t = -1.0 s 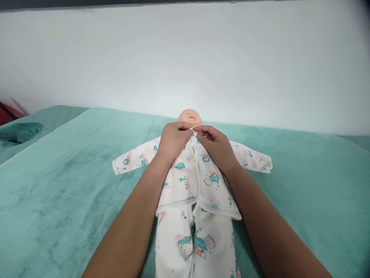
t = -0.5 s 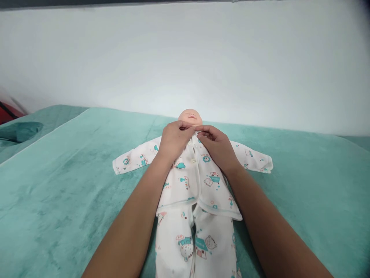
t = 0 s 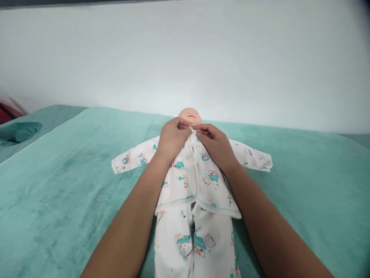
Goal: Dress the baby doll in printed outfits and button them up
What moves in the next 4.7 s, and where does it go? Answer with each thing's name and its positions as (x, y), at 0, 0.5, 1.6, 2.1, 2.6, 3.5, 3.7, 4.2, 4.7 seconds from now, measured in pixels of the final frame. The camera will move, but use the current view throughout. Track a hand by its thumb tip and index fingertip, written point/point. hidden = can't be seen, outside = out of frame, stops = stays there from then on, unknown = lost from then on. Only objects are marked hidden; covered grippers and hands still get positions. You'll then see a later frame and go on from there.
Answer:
left hand: (189, 133)/(191, 128) (188, 133)/(191, 127) (193, 132)/(190, 133) (192, 132)/(189, 136) (191, 130)/(192, 131) (184, 130)/(190, 129) (188, 132)/(189, 135) (188, 129)/(191, 132) (187, 134)/(191, 127)
right hand: (198, 137)/(193, 129) (199, 134)/(195, 132) (199, 132)/(194, 140) (199, 134)/(192, 137) (197, 133)/(192, 130) (193, 130)/(193, 134) (193, 130)/(194, 134) (193, 130)/(194, 131) (194, 134)/(195, 128)

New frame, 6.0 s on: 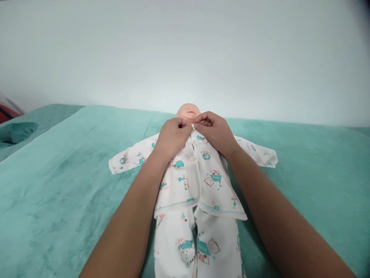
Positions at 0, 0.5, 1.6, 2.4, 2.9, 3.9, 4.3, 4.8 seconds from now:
white printed button-up baby shirt: (196, 168) (196, 168) (190, 168) (192, 168) (192, 170) (189, 169) (186, 167) (188, 171)
left hand: (191, 129)/(191, 134) (184, 129)/(192, 128) (187, 144)/(189, 148) (190, 145)/(190, 148) (196, 146)/(189, 148) (188, 165)/(189, 169) (181, 179)/(187, 183) (194, 173)/(194, 175)
right hand: (195, 128)/(196, 125) (200, 127)/(195, 128) (197, 148)/(199, 156) (196, 146)/(194, 144) (190, 155)/(192, 148) (192, 174)/(202, 183) (203, 191)/(202, 193) (207, 180)/(208, 182)

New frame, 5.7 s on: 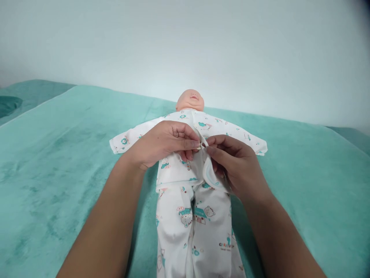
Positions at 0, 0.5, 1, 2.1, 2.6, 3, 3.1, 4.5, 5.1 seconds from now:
left hand: (202, 146)/(199, 147) (202, 145)/(199, 146) (207, 147)/(196, 144) (197, 150)/(196, 139) (193, 153)/(195, 142) (196, 154)/(198, 145) (197, 153)/(198, 145) (170, 124)/(173, 124) (121, 147)/(114, 137)
right hand: (205, 147)/(205, 148) (204, 145)/(204, 146) (203, 147)/(201, 146) (203, 153)/(202, 144) (201, 149)/(203, 148) (200, 144)/(203, 152) (201, 144)/(204, 152) (204, 190)/(210, 201) (246, 147)/(247, 138)

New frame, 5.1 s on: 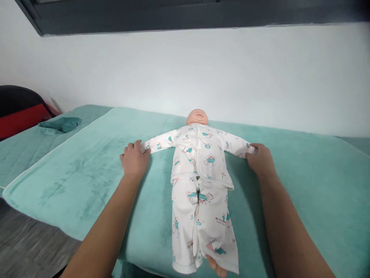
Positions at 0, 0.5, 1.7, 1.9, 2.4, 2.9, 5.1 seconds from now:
white printed button-up baby shirt: (199, 151) (199, 152) (199, 158) (199, 158) (199, 158) (201, 147) (201, 141)
white printed baby pants: (201, 219) (201, 219) (203, 211) (206, 219) (201, 223) (204, 207) (200, 198)
left hand: (146, 150)/(141, 143) (137, 147)/(140, 141) (191, 268)/(195, 254) (184, 269)/(197, 264) (169, 260)/(177, 262) (194, 156)/(190, 145) unknown

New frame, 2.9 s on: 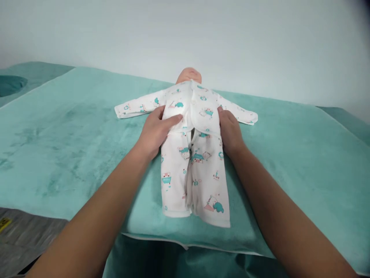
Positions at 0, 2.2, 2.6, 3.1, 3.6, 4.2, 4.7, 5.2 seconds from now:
white printed baby pants: (193, 172) (190, 162) stops
cream printed footed baby outfit: hidden hidden (294, 125) (277, 135) stops

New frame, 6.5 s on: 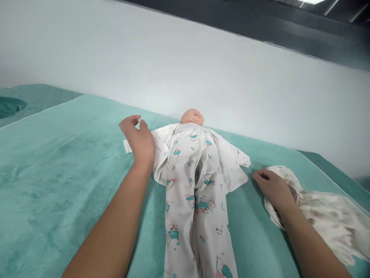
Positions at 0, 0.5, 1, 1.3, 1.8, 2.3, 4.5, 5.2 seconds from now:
baby doll: (194, 151) (191, 152) (202, 150) (198, 154) (209, 152) (199, 153) hidden (184, 150)
white printed button-up baby shirt: (194, 153) (164, 160) (170, 157) (166, 160) (173, 159) (166, 158) (211, 157) (220, 172)
white printed baby pants: (197, 201) (197, 201) (202, 202) (200, 204) (204, 201) (196, 200) hidden (180, 199)
right hand: (255, 175)/(255, 178) (174, 135)/(176, 131) (187, 136)/(186, 128) (174, 144)/(176, 136) (190, 127)/(192, 122) (213, 133)/(205, 129) (256, 152)/(251, 145) (193, 141)/(197, 136)

